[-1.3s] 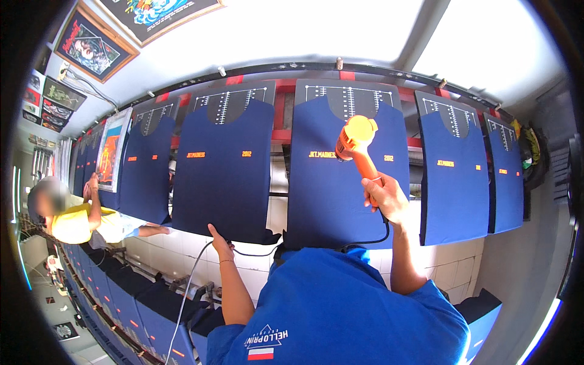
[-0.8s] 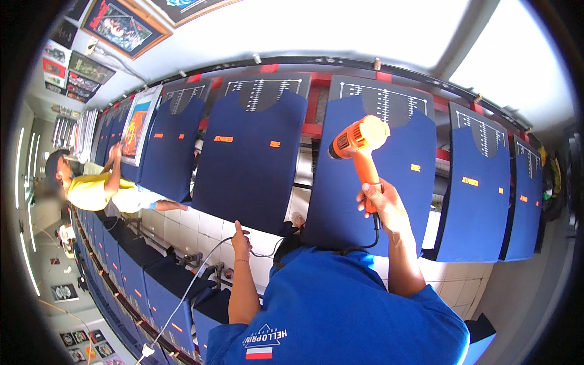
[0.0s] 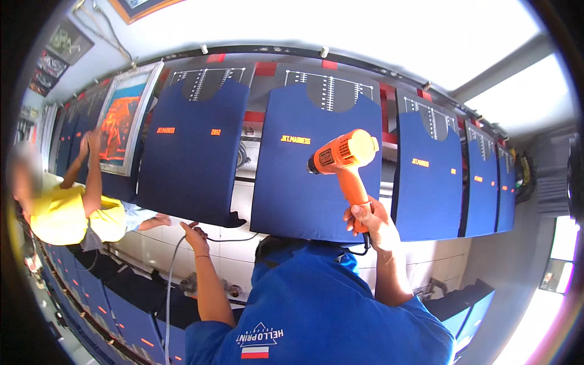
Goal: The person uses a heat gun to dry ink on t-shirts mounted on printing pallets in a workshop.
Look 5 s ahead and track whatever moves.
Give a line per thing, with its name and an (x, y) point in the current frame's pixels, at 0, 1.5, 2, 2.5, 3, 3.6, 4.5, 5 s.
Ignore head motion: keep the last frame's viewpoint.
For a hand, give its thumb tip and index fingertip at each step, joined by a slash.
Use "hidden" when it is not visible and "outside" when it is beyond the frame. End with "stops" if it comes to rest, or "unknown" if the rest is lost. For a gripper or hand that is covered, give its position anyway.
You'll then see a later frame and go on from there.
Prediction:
orange heat gun: (346, 161) (291, 119) (295, 118) (302, 118) (309, 120) (313, 121) (323, 122) (324, 126)
heat gun power cord: (180, 242) (186, 233) stops
left hand: (180, 222)/(197, 223) (190, 208)/(205, 205) (189, 207)/(204, 205) (190, 208)/(203, 205) (190, 207)/(204, 204) (190, 207)/(203, 204) (190, 207)/(204, 203) (192, 206)/(206, 211)
right hand: (356, 204)/(348, 200) (308, 151)/(310, 158) (311, 151)/(312, 157) (317, 154)/(319, 159) (326, 156)/(326, 160) (329, 156)/(330, 160) (338, 157)/(339, 164) (337, 159)/(336, 167)

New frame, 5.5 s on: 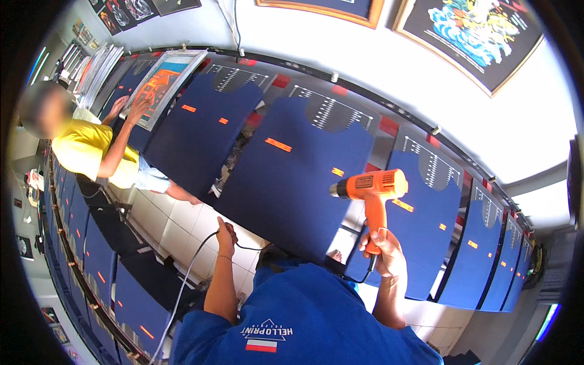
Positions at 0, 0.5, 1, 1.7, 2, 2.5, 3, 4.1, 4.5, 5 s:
orange heat gun: (374, 192) (278, 130) (272, 120) (269, 121) (272, 120) (278, 122) (282, 125) (291, 128) stops
heat gun power cord: (208, 237) (167, 203) (173, 195) (172, 198) stops
left hand: (216, 217)/(228, 231) (174, 182)/(182, 191) (181, 175)/(193, 174) stops
right hand: (377, 230)/(368, 226) (277, 166)/(282, 168) (267, 152)/(271, 160) (267, 151)/(270, 158) (267, 152)/(271, 159) (273, 154)/(276, 161) (278, 157)/(281, 164) (286, 161)/(290, 169) (289, 163)/(292, 171) (283, 164)/(287, 172)

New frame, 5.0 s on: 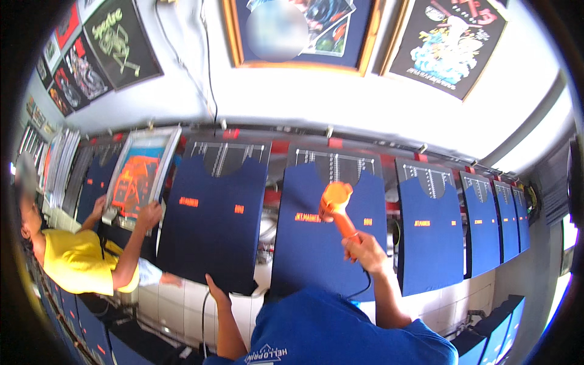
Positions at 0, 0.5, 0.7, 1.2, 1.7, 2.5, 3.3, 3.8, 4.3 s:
orange heat gun: (336, 203) (309, 200) (313, 199) (361, 215) (312, 230) (219, 214) (171, 178) stops
heat gun power cord: (205, 299) (205, 290) (206, 290) (205, 291) (212, 303) (148, 268) stops
left hand: (206, 276)/(215, 267) (209, 270)/(214, 261) (209, 269)/(214, 260) (207, 270)/(218, 261) (223, 280)/(233, 290) (147, 250)/(160, 254) (145, 245)/(156, 242) stops
right hand: (344, 240)/(346, 245) (319, 234)/(321, 240) (322, 233)/(321, 237) (358, 250)/(351, 247) (318, 277)/(309, 265) (210, 259)/(215, 246) (173, 205)/(179, 210) stops

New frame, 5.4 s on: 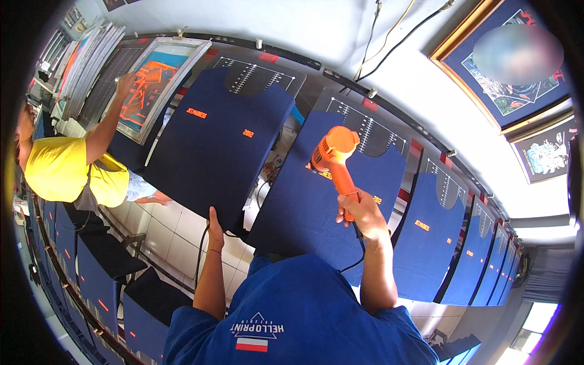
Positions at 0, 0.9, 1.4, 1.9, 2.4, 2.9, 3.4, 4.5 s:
orange heat gun: (336, 155) (348, 159) (349, 161) (352, 165) (357, 167) (361, 172) (331, 158) (365, 212)
right hand: (339, 196)/(339, 200) (350, 199)/(346, 198) (351, 202)/(351, 206) (356, 203)/(354, 207) (360, 207)/(359, 212) (361, 216)/(359, 218) (330, 199)/(331, 203) (345, 268)/(345, 243)

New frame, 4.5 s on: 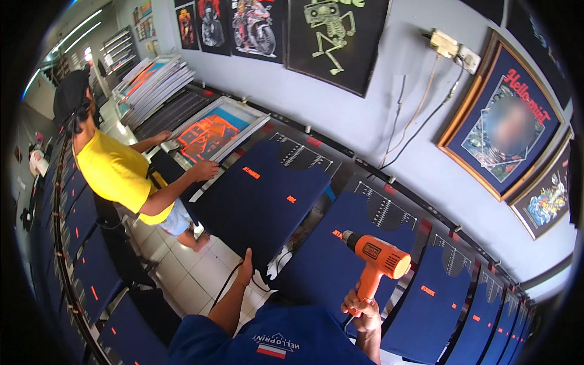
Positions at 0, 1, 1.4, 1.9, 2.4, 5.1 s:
orange heat gun: (376, 260) (263, 205) (248, 170) (267, 132) (287, 136) (244, 133)
heat gun power cord: (234, 271) (173, 279) (148, 260) (112, 258) (98, 244) (204, 109)
left hand: (248, 249)/(257, 257) (182, 264)/(187, 274) (156, 249)/(161, 254) (82, 262)/(96, 266) (63, 245)/(67, 245) (205, 29)/(212, 36)
right hand: (355, 304)/(358, 286) (244, 232)/(251, 231) (239, 193)/(245, 198) (264, 150)/(266, 158) (286, 154)/(284, 156) (224, 144)/(225, 156)

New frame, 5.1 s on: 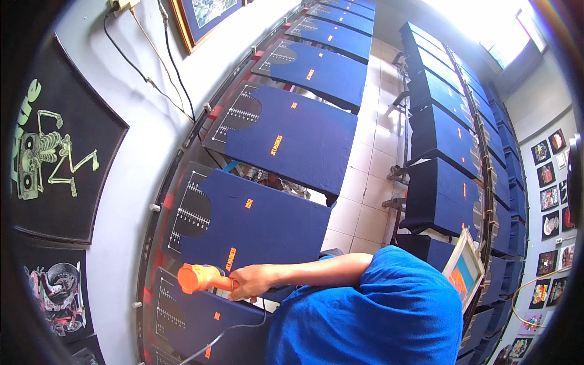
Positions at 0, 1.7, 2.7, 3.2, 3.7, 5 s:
orange heat gun: (203, 279) (209, 270) (212, 260) (216, 263) (215, 275) (219, 262)
heat gun power cord: (219, 337) outside (245, 330) outside outside outside
right hand: (229, 298)/(241, 293) (236, 287)/(244, 282) (242, 278)/(248, 276) (246, 272)/(254, 270) (243, 282)/(248, 277) (248, 268)/(253, 265)

